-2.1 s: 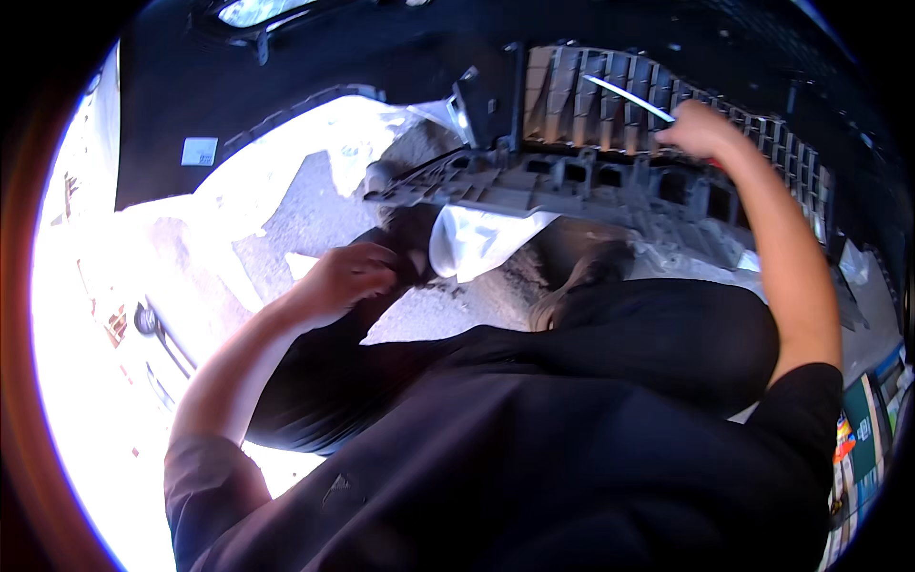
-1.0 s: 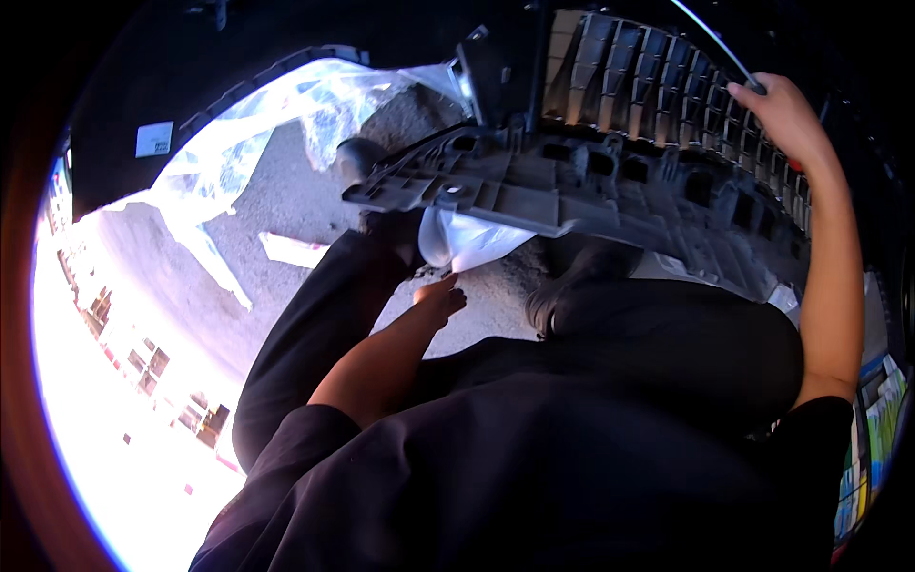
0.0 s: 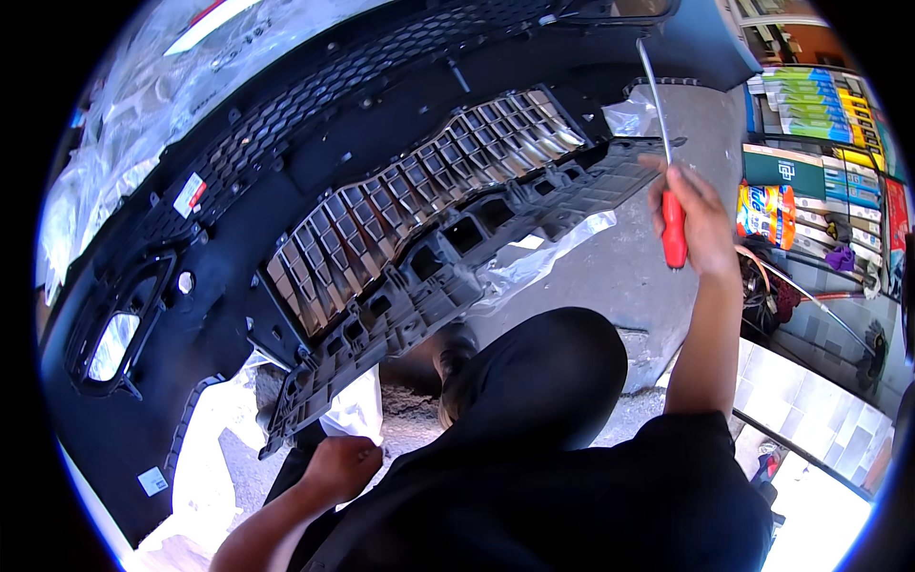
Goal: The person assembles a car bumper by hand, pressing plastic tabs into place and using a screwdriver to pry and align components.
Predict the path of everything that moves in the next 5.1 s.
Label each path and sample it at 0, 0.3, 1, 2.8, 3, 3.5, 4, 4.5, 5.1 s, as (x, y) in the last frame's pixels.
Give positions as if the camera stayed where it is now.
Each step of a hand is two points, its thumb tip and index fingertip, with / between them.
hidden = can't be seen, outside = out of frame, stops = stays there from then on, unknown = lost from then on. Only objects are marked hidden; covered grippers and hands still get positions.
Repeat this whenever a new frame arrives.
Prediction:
red-handled screwdriver: (668, 160) (665, 214) (445, 349) (530, 343) (531, 341) (601, 191) (582, 201) (566, 187) (559, 204)
left hand: (375, 454)/(373, 459) (320, 352)/(319, 342) (284, 271)/(310, 257) (394, 244)/(430, 235) (399, 242)/(434, 235) (457, 324)/(454, 287) (448, 328)/(456, 291) (452, 329)/(458, 291) (515, 265)/(496, 217)
right hand: (669, 170)/(643, 163) (670, 235)/(653, 173) (459, 361)/(405, 312) (442, 271)/(416, 233) (442, 265)/(420, 230) (544, 181)/(531, 181) (527, 190)/(529, 198) (524, 184)/(527, 187) (522, 187)/(522, 192)

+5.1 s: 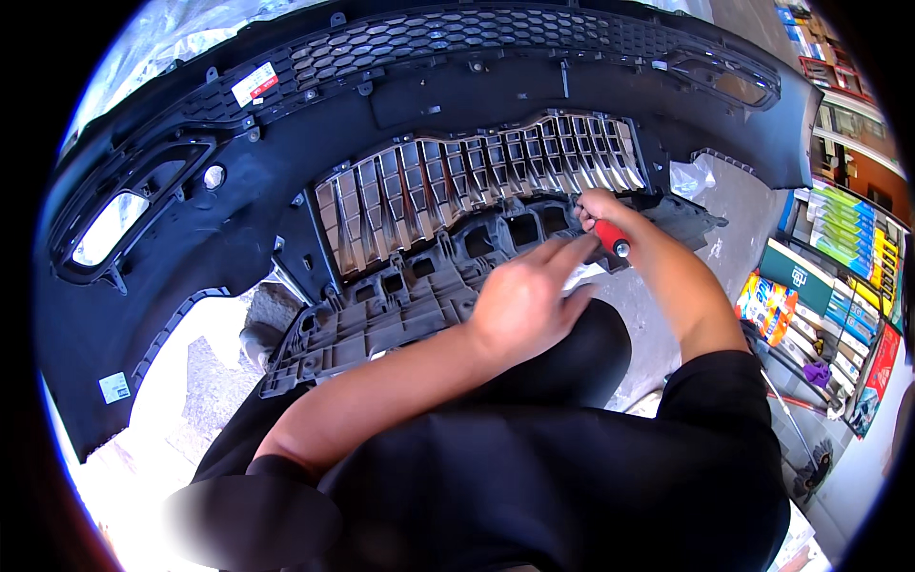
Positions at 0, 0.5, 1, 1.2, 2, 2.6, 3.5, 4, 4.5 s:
red-handled screwdriver: (603, 230) (598, 217) (603, 221) (598, 224) (595, 220) (593, 225) (584, 184) (598, 224) (607, 213)
left hand: (587, 292)/(589, 246) (616, 245)/(625, 225) (625, 259)/(634, 241) (623, 260)/(631, 240) (619, 251)/(623, 227) (601, 247)/(602, 217) (565, 210)/(571, 202) (583, 210)/(593, 214) (587, 215)/(592, 216)
right hand: (577, 201)/(574, 206) (582, 207)/(576, 209) (582, 201)/(579, 203) (580, 203)/(579, 204) (592, 206)/(590, 210) (624, 259)/(600, 217) (592, 186)/(606, 183) (594, 242)/(610, 235) (606, 234)/(626, 246)

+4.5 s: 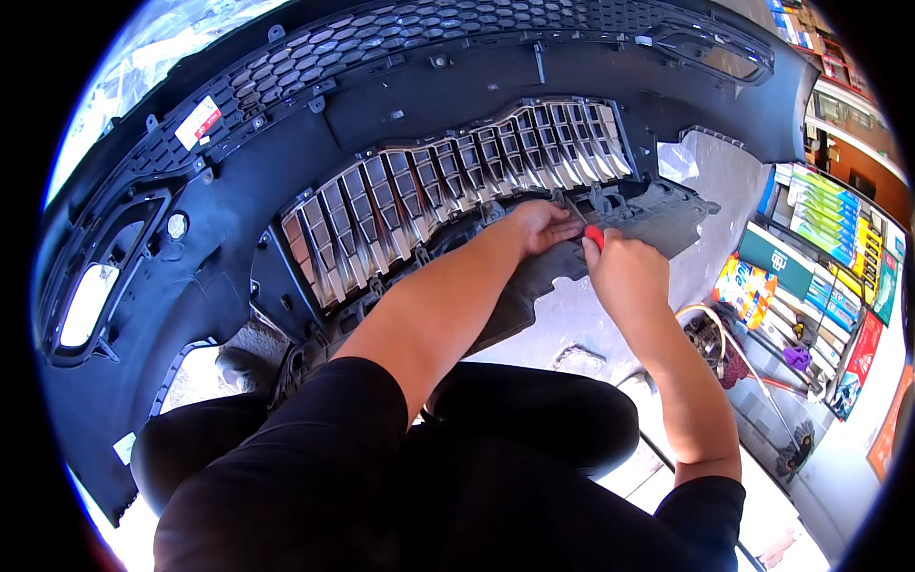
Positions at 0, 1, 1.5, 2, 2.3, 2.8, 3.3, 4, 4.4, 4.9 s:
red-handled screwdriver: (589, 229) (303, 216) (221, 401) (174, 421) (184, 415) (178, 414) (178, 418) (182, 414) (177, 411) (174, 414)
left hand: (566, 217)/(572, 217) (310, 119)/(340, 131) (201, 337)/(230, 335) (160, 374)/(185, 366) (167, 384)/(183, 374) (163, 388)/(179, 378) (162, 391)/(178, 382) (165, 388)/(181, 377) (161, 386)/(178, 376) (157, 389)/(175, 379)
right hand: (588, 253)/(608, 262) (574, 210)/(570, 197) (571, 192)/(566, 184) (473, 233)/(473, 225) (454, 247)/(453, 239) (439, 253)/(440, 244) (432, 252)/(434, 241) (397, 280)/(399, 274) stops

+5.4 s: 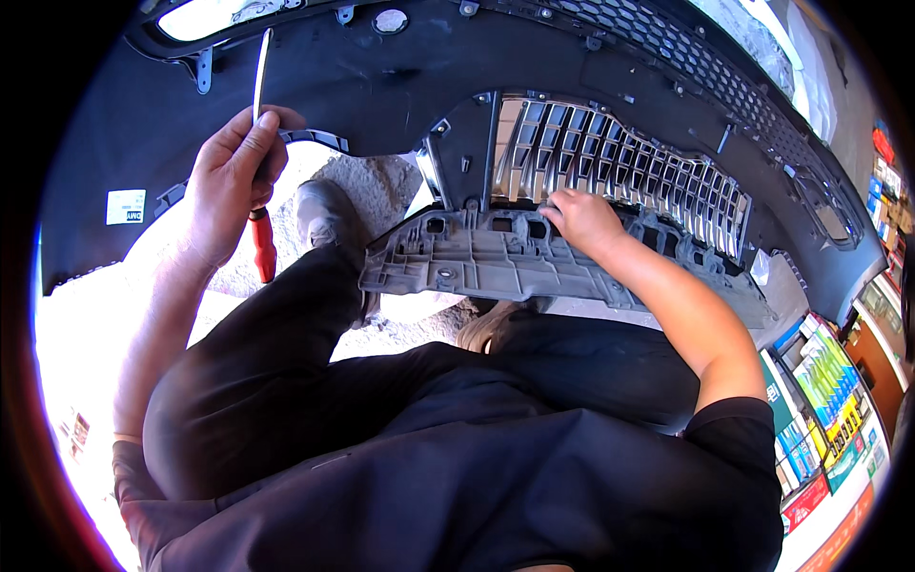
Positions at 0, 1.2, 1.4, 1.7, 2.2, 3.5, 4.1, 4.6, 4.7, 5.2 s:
red-handled screwdriver: (257, 169) (250, 154) (249, 151) (248, 151) (261, 136) (602, 281) (605, 271) (593, 272) stops
left hand: (267, 117)/(296, 126) (259, 102)/(288, 109) (257, 99)/(286, 106) (256, 97)/(287, 103) (273, 83)/(305, 95) (536, 212)/(534, 209) (539, 215)/(554, 212) stops
right hand: (544, 213)/(557, 207) (550, 216)/(561, 219) (547, 214)/(560, 218) (546, 211)/(558, 215) (567, 204)/(584, 200) (605, 310)/(621, 283) (606, 309)/(623, 283) (594, 299)/(608, 274) stops

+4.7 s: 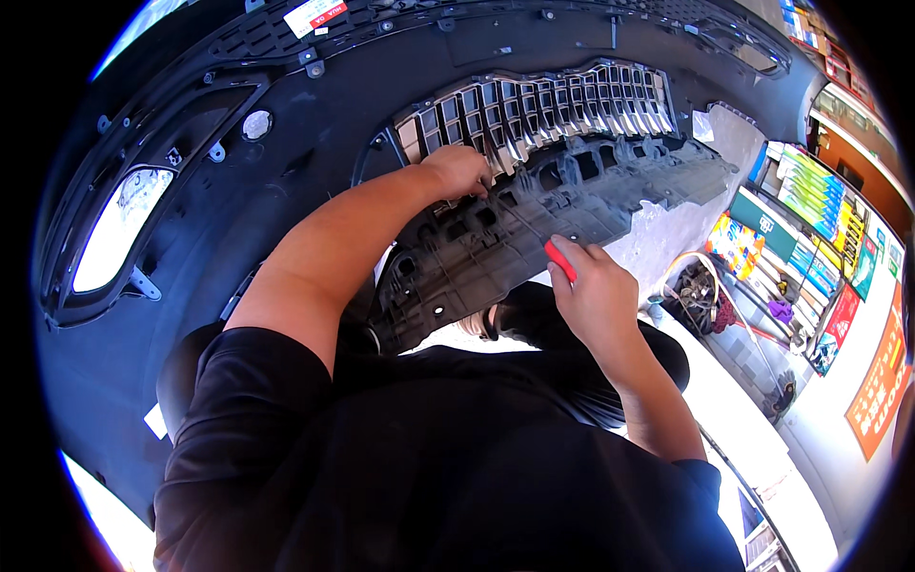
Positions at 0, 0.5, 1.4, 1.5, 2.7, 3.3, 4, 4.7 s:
red-handled screwdriver: (546, 245) (546, 250) (543, 232) (537, 242) (537, 243) (530, 248) (538, 230) (541, 226)
right hand: (558, 266)/(560, 240) (558, 270)/(560, 246) (553, 238)/(561, 230) (545, 243)/(549, 242) (555, 238)/(542, 247) (538, 278)/(534, 249) (540, 234)/(544, 238) (554, 231)/(563, 237)

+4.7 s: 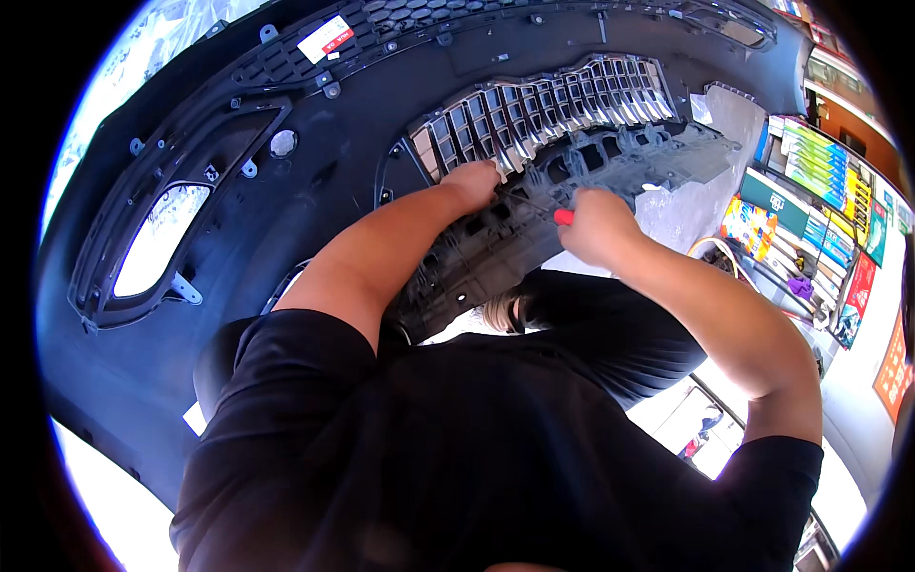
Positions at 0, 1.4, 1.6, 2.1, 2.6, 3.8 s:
red-handled screwdriver: (553, 214) (547, 219) (548, 216) (539, 215) (542, 223) (527, 197)
right hand: (567, 217)/(575, 223) (558, 221)/(558, 220) (562, 224)/(562, 217) (552, 230)/(551, 223) (558, 257)/(552, 232) (547, 230)/(545, 219)

